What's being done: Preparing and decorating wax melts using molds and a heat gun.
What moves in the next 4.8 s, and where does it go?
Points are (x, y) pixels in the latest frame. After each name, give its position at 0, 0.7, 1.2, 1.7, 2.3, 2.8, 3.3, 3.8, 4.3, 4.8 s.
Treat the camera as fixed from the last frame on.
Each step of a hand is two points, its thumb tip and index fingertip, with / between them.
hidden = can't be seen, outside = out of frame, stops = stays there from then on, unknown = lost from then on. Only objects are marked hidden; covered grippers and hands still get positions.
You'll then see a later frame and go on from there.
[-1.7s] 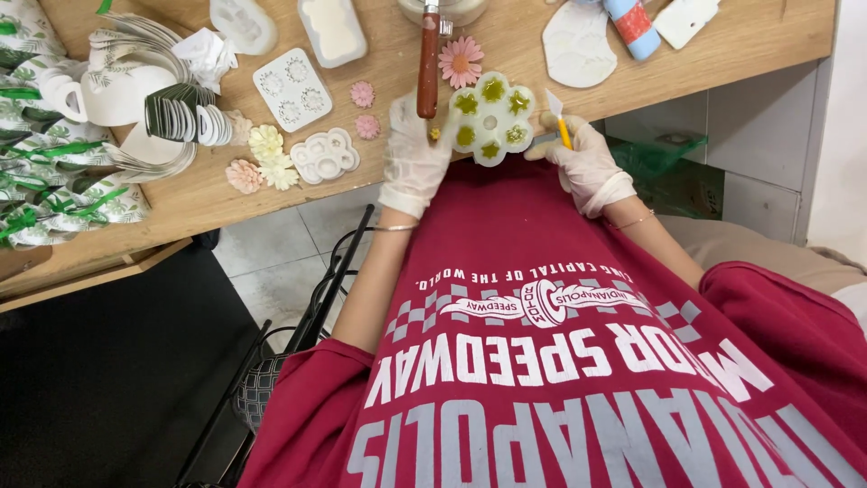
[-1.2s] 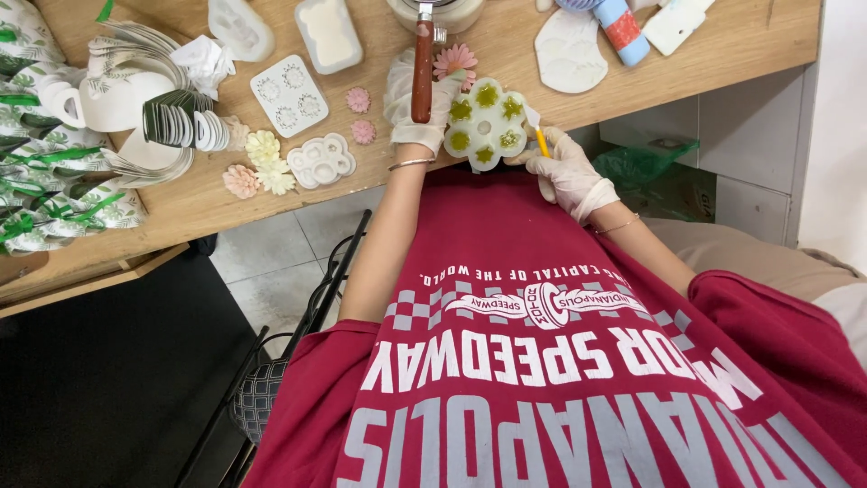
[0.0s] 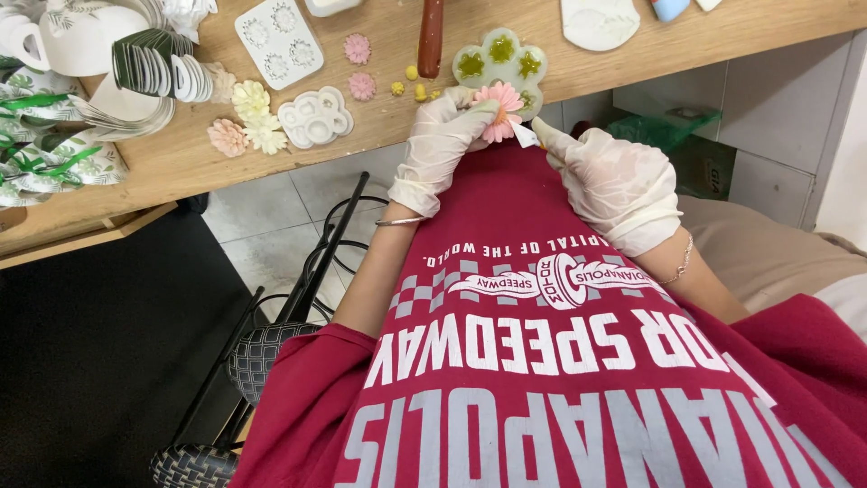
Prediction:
pink wax daisy: (497, 111) (502, 113) (503, 113) (507, 112) (508, 111) (508, 110) (461, 119) (439, 113) (359, 5) outside
yellow craft knife: (540, 145) (542, 143) (544, 143) (545, 143) (547, 143) (550, 140) (564, 125) (580, 134) (589, 120) (589, 124)
left hand: (489, 105)/(492, 100) (495, 105)/(495, 105) (497, 106)/(497, 107) (499, 103)/(500, 105) (500, 102)/(501, 105) (500, 102)/(503, 101) (454, 105)/(460, 108) (411, 98)/(431, 96) outside (385, 8)/outside
right hand: (552, 157)/(530, 118) (554, 158)/(539, 121) (553, 157)/(539, 119) (555, 161)/(542, 123) (556, 158)/(544, 119) (557, 154)/(546, 115) (572, 133)/(565, 123) (587, 134)/(571, 144) (597, 121)/(586, 126) (596, 128)/(591, 124)

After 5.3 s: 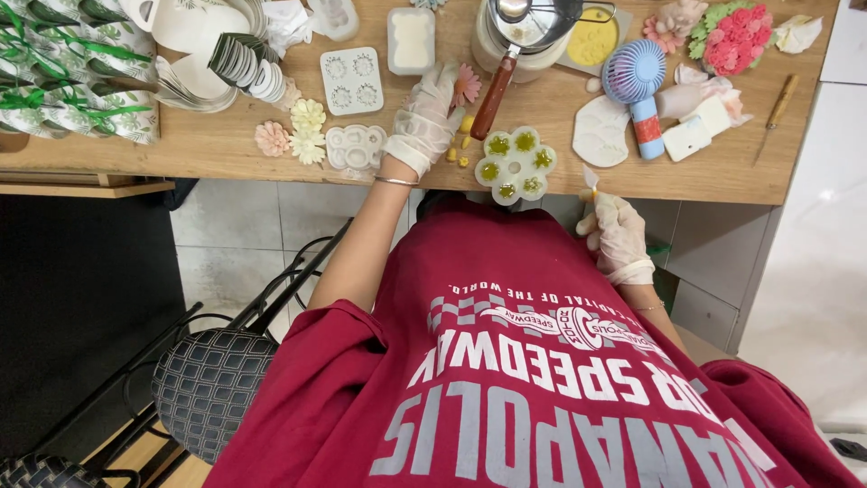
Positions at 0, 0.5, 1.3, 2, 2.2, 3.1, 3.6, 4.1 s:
yellow craft knife: (595, 197) (572, 185) (566, 194) (568, 199) (569, 198) (580, 175) (719, 181) (775, 133)
flower-shaped mold with green wax: (515, 165) (517, 167) (519, 168) (520, 164) (521, 163) (529, 153) (541, 163) (541, 163)
left hand: (460, 114)/(453, 66) (495, 221)/(490, 141) (507, 206)/(502, 131) (509, 204)/(500, 124) (516, 196)/(502, 120) (535, 189)/(509, 109) (518, 219)/(511, 154) (453, 215)/(441, 196)
right hand: (603, 197)/(586, 201) (563, 189)/(559, 182) (561, 180)/(550, 165) (564, 170)/(543, 168) (566, 167)/(542, 164) (583, 145)/(557, 145) (707, 189)/(717, 182) (759, 141)/(768, 145)

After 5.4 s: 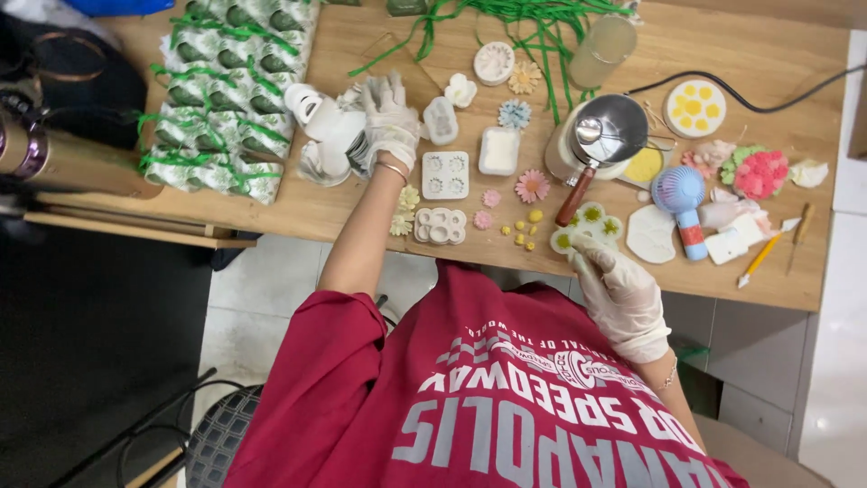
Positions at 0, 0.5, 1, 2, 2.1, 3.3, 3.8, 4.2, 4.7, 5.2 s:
steel melting pot with wooden handle: (608, 130) (608, 130) (608, 130) (608, 130) (608, 130) (637, 155) (649, 185) (657, 192) (671, 214) (652, 206)
crumpled white tissue: hidden (446, 189) (479, 172) (593, 200) (617, 222) (623, 161) (622, 203) (661, 192) (671, 213) (642, 229)
metal spoon with wire handle: (622, 138) (613, 141) (804, 213) (793, 230) (775, 239) stops
left hand: (416, 108)/(402, 87) (458, 186)/(442, 190) (514, 167)/(518, 144) (668, 219)/(660, 189) (666, 235)/(649, 208) (602, 239)/(627, 224) (634, 250)/(636, 242) (633, 264)/(635, 257) (660, 281)/(650, 271) (631, 274)/(615, 268)
right hand: (582, 258)/(580, 236) (655, 134)/(672, 121) (866, 244)/(854, 247) (809, 228)/(844, 204) (706, 242)/(749, 189) (624, 165)/(630, 163) (629, 211)/(631, 197) (663, 197)/(659, 195) (672, 214)/(674, 215) (651, 243)/(637, 206)

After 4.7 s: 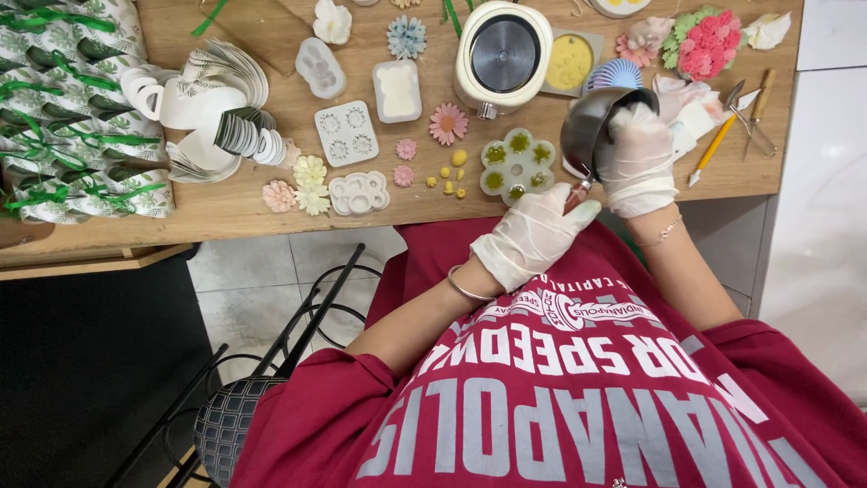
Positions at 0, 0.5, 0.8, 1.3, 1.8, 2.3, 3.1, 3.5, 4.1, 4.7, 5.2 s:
steel melting pot with wooden handle: (607, 130) (589, 123) (547, 136) (476, 142) (516, 161) (526, 136) (530, 102) (548, 99) (561, 84) (587, 117) (574, 108)
crumpled white tissue: (627, 119) (592, 146) (544, 137) (453, 142) (530, 151) (528, 143) (605, 99) (554, 134) (567, 139) hidden hidden
left hand: (597, 215)/(589, 202) (569, 209)/(555, 203) (525, 215)/(508, 209) (465, 223)/(465, 237) (506, 245)/(505, 235) (496, 217)/(493, 206) (505, 195)/(494, 181) (513, 188)/(503, 179) (532, 187)/(521, 167) (544, 199)/(533, 189) (536, 198)/(524, 189)
right hand: (617, 126)/(619, 127) (587, 170)/(563, 130) (554, 173)/(547, 138) (466, 221)/(443, 162) (532, 170)/(523, 147) (537, 166)/(536, 146) (597, 119)/(604, 93) (553, 140)/(550, 124) (569, 147)/(556, 143) (573, 136)/(581, 123) (579, 132)/(571, 134)

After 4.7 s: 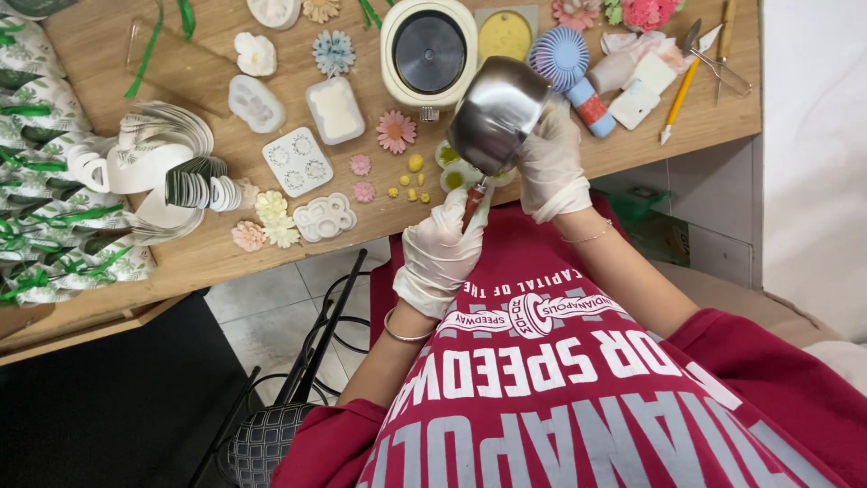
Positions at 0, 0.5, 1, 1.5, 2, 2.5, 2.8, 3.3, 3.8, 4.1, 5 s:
steel melting pot with wooden handle: (497, 114) (484, 106) (473, 112) (475, 111) (457, 89) (461, 96) (486, 109) (501, 98) (468, 92) (521, 105) (491, 158)
crumpled white tissue: hidden hidden hidden (503, 134) (475, 126) (532, 111) (496, 144) (521, 123) (552, 98) (446, 98) (464, 112)
left hand: (484, 201)/(470, 194) (476, 201)/(463, 193) (462, 201)/(451, 200) (466, 203)/(447, 194) (462, 187)/(446, 174) (466, 195)/(463, 177) (477, 201)/(462, 177) (484, 184)/(466, 163) (462, 181)/(486, 194) (497, 201)/(500, 201) (479, 215)/(477, 237)
right hand: (505, 123)/(510, 106) (508, 118)/(501, 122) (491, 115)/(488, 91) (478, 172)/(466, 142) (467, 153)/(458, 141) (533, 97)/(535, 82) (487, 167)/(471, 148) (524, 129)/(528, 126) (547, 95)/(566, 64) (443, 109)/(450, 97) (467, 136)/(470, 124)

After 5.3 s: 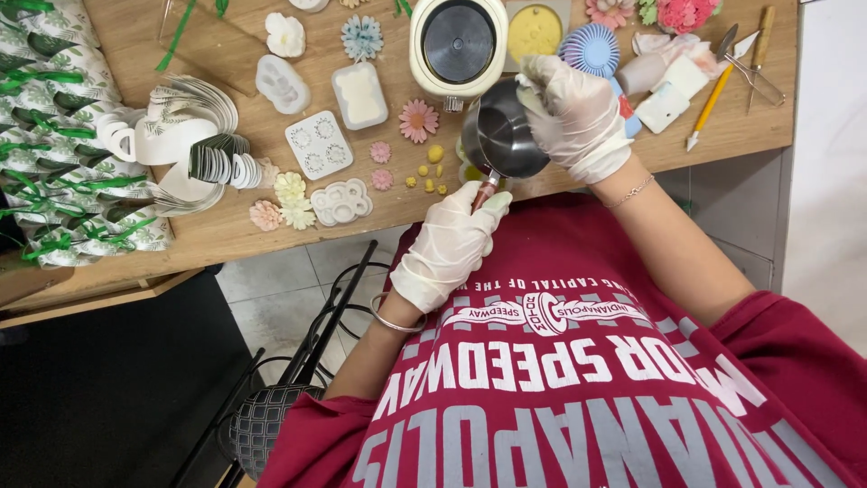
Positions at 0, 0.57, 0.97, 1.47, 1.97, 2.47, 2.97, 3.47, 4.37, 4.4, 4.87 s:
steel melting pot with wooden handle: (509, 129) (488, 95) (471, 72) (468, 32) (483, 19) (479, 9) (479, 9) (479, 9) (479, 9) (479, 9) (463, 6)
crumpled white tissue: (530, 84) (520, 137) (578, 172) (747, 120) (793, 80) (798, 66) stops
small white flip-lid box: (671, 95) (671, 95) (671, 95) (671, 95) (671, 95) (678, 92) (709, 77) (700, 82) (715, 83) stops
blue handheld fan: (601, 72) (601, 72) (601, 72) (601, 72) (601, 72) (601, 72) (601, 72) (601, 72) (636, 61) (639, 62) (625, 60)
left hand: (509, 196)/(504, 211) (499, 196)/(495, 176) (483, 171)/(479, 159) (480, 102)/(487, 129) (495, 96)/(469, 76) (438, 124)/(400, 100) (422, 127)/(394, 109) (403, 136)/(378, 118) (393, 139)/(392, 123) (399, 135)/(399, 121) (457, 98)/(497, 116)
right hand: (521, 88)/(525, 74) (515, 112)/(511, 120) (568, 141)/(547, 150) (778, 106)/(792, 104) (783, 112)/(843, 70) (672, 124)/(736, 33) (697, 87)/(731, 49) (701, 86)/(740, 49) (653, 131)/(658, 117) (652, 133)/(657, 120) (607, 131)/(610, 111)

